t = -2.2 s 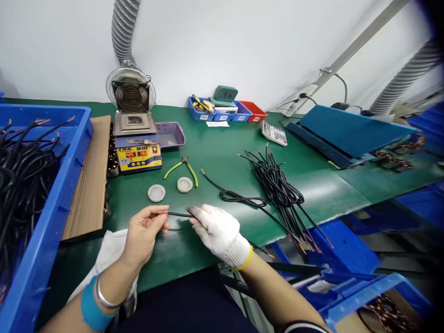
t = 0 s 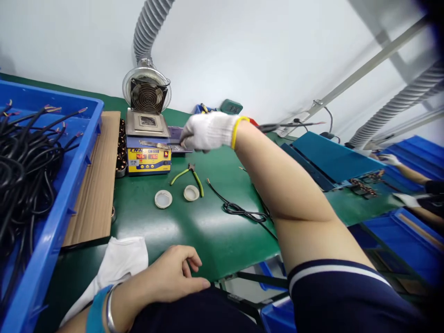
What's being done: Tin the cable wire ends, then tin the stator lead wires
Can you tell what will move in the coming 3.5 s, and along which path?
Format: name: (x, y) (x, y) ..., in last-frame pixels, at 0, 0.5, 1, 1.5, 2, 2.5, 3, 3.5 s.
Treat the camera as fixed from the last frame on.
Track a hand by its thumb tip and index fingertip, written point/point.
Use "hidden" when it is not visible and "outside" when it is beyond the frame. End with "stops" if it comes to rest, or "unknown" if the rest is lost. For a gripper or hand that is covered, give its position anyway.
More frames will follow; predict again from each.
coiled black cable: (268, 127) (214, 87) (212, 131) (211, 182) (214, 245) (232, 240) (228, 239) (226, 241)
left hand: (209, 285)/(201, 271) (208, 283)/(200, 267) (207, 277)/(200, 263) (179, 226)/(181, 206) (182, 221)/(186, 216) (178, 216)/(176, 221) stops
right hand: (186, 146)/(190, 148) (147, 86)/(158, 97) unknown

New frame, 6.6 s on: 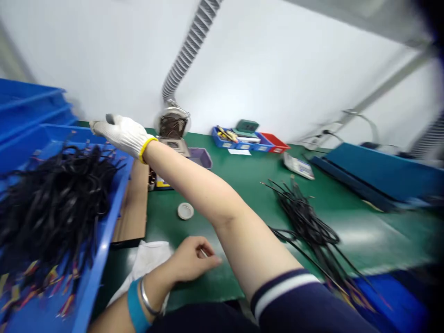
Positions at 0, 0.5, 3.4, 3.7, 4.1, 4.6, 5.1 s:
coiled black cable: (284, 236) (286, 231) hidden (250, 157) (272, 231) (227, 249) (257, 260)
left hand: (225, 263)/(216, 259) (226, 263)/(219, 262) (226, 269)/(220, 263) (224, 251)/(223, 242) (191, 223)/(196, 214) (201, 227)/(208, 226) (198, 223)/(194, 228)
right hand: (87, 121)/(105, 123) (241, 206)/(243, 205) unknown

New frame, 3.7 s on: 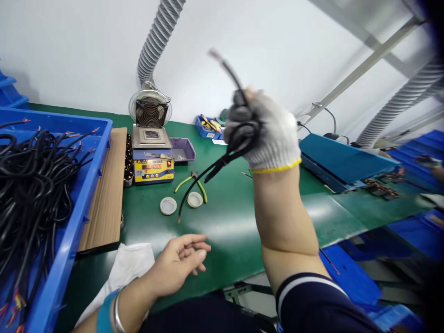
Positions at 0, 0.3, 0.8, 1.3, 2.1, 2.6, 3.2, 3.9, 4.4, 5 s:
coiled black cable: (234, 148) (256, 229) (209, 250) (240, 258) (242, 258) (243, 257) (200, 211) (180, 202) (164, 132) (150, 109)
left hand: (206, 250)/(207, 239) (171, 223)/(177, 213) (182, 226)/(190, 223) (179, 222)/(175, 227) (181, 223)/(175, 222) (182, 223)/(175, 227) (209, 256)/(200, 254) (215, 287)/(208, 279) (213, 285)/(206, 277) (210, 279)/(204, 269)
right hand: (244, 94)/(237, 105) (284, 196)/(281, 202) (214, 246)/(214, 227) (190, 252)/(183, 245) (185, 253)/(179, 245) (184, 253)/(179, 246) (202, 213)/(201, 214) (189, 201)/(190, 203) (178, 128)/(181, 126) (162, 112)/(162, 109)

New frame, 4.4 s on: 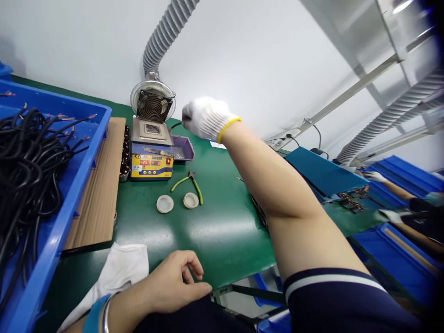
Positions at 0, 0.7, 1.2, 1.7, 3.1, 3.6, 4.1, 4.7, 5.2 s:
coiled black cable: (177, 125) (164, 105) (169, 101) hidden hidden hidden hidden hidden hidden
coiled black cable: hidden hidden hidden hidden hidden hidden (249, 264) (238, 264) (211, 227)
bunch of black cables: (261, 212) (261, 212) (261, 212) (261, 212) (254, 226) (233, 221) stops
left hand: (208, 289)/(201, 280) (205, 282)/(199, 271) (209, 288)/(199, 274) (209, 280)/(198, 270) (206, 254)/(192, 247) unknown
right hand: (184, 123)/(187, 122) (168, 105)/(168, 102) outside outside (288, 199)/(270, 198) unknown

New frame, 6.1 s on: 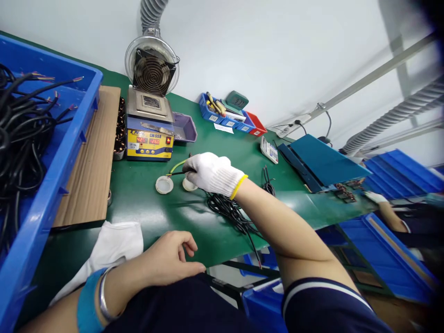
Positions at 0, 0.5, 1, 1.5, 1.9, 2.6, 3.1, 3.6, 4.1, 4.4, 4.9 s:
coiled black cable: (182, 172) (189, 144) (195, 121) (205, 158) (249, 220) (220, 259) (236, 256) (234, 249) (226, 251) (228, 253) (204, 248)
left hand: (203, 269)/(197, 257) (202, 264)/(194, 250) (201, 260)/(194, 244) (197, 236)/(196, 205) (213, 248)/(219, 259) (187, 214)/(186, 220) (189, 213)/(184, 217) (181, 206)/(178, 208) (183, 206)/(175, 212) (179, 203)/(172, 202) (182, 211)/(174, 213)
right hand: (189, 175)/(186, 174) (168, 72)/(171, 68) (161, 76)/(160, 72) (237, 88)/(229, 81) (319, 174)/(314, 168) (257, 217)/(251, 209) (194, 242)/(189, 221) (185, 242)/(179, 236) (168, 253)/(172, 251) (175, 245)/(172, 241) (196, 231)/(189, 226)

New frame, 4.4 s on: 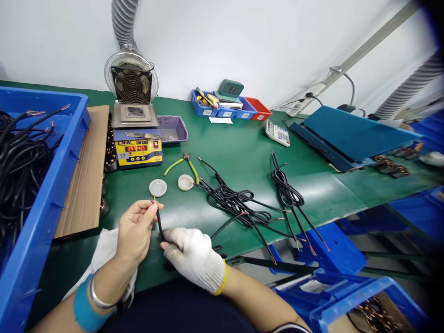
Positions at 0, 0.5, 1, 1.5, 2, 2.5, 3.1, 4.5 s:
coiled black cable: (215, 250) (191, 247) (179, 238) (209, 263) (189, 191) (187, 189) (234, 173) (172, 75)
left hand: (159, 205)/(155, 205) (162, 212)/(156, 215) (160, 206)/(157, 204) (163, 208)/(161, 206) (193, 260)/(190, 253) (192, 260)/(191, 254) (192, 261)/(190, 253) (189, 253)/(185, 243)
right hand: (165, 246)/(164, 242) (185, 230)/(180, 226) (178, 239)/(177, 243) (189, 222)/(182, 216) (181, 185)/(184, 188) (177, 182)/(184, 184) (180, 145)/(187, 147) (116, 14)/(145, 53)

